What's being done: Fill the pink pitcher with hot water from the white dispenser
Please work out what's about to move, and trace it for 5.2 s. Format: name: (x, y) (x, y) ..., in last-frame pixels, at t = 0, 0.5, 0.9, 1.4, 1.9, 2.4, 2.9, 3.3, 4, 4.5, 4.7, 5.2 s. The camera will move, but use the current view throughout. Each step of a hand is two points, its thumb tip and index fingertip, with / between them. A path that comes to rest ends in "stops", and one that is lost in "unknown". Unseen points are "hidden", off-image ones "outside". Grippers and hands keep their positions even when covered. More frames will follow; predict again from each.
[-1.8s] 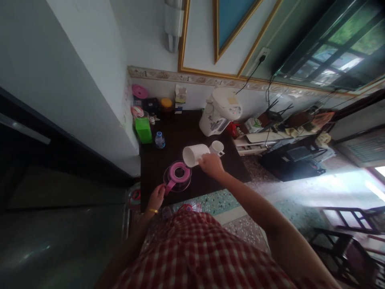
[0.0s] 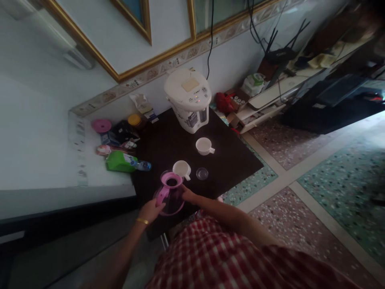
pink pitcher: (171, 194) (168, 193) (166, 195) (165, 196) (167, 197) (169, 196) (175, 190) (192, 167) (198, 161) stops
left hand: (164, 203)/(160, 208) (164, 197)/(158, 203) (162, 197)/(155, 205) (163, 196)/(155, 205) (164, 197)/(157, 205) (164, 201)/(158, 208) (167, 199)/(159, 207) (189, 170)/(180, 179) (202, 154)/(190, 164) (204, 152)/(191, 163) (205, 152)/(191, 163) (207, 151)/(192, 162)
right hand: (181, 198)/(176, 184) (177, 198)/(173, 188) (176, 200)/(171, 191) (174, 200)/(170, 192) (177, 200)/(172, 192) (179, 198)/(174, 189) (186, 192)/(180, 181) (202, 174)/(194, 164) (207, 164)/(200, 160) stops

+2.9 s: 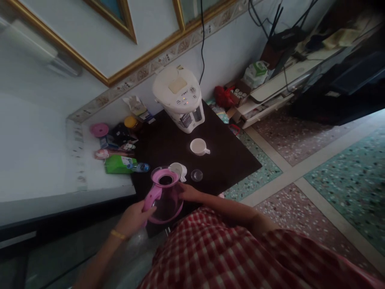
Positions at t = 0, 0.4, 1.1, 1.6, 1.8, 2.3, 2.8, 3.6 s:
pink pitcher: (165, 196) (181, 174) (187, 167) stops
left hand: (155, 206)/(148, 214) (175, 179)/(166, 187) (188, 162)/(177, 171) (190, 161)/(177, 171) stops
right hand: (177, 198)/(172, 185) (193, 179)/(185, 168) (198, 169)/(191, 164) (198, 169)/(192, 167) (197, 170)/(190, 168) (197, 170)/(190, 167) (197, 169)/(192, 168) (198, 169)/(194, 168)

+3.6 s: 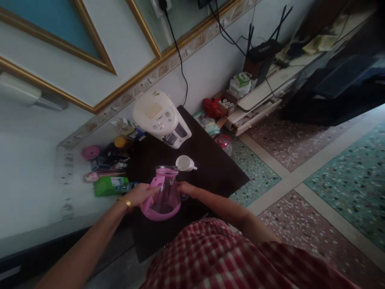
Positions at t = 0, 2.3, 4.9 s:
pink pitcher: (162, 194) (211, 184) hidden
white mug: (164, 191) (164, 191) (146, 191)
left hand: (164, 188)/(152, 199) (218, 203)/(215, 199) (153, 190)/(142, 184)

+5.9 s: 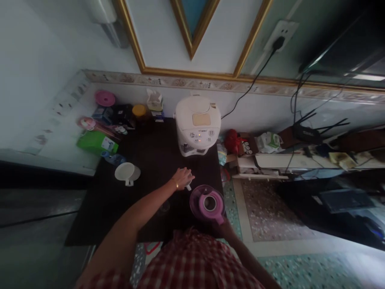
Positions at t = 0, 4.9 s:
pink pitcher: (207, 204) (201, 163)
white mug: (185, 181) (167, 183)
left hand: (183, 189)/(195, 178) (210, 138)/(213, 135)
right hand: (213, 222)/(213, 222) (206, 168)/(209, 171)

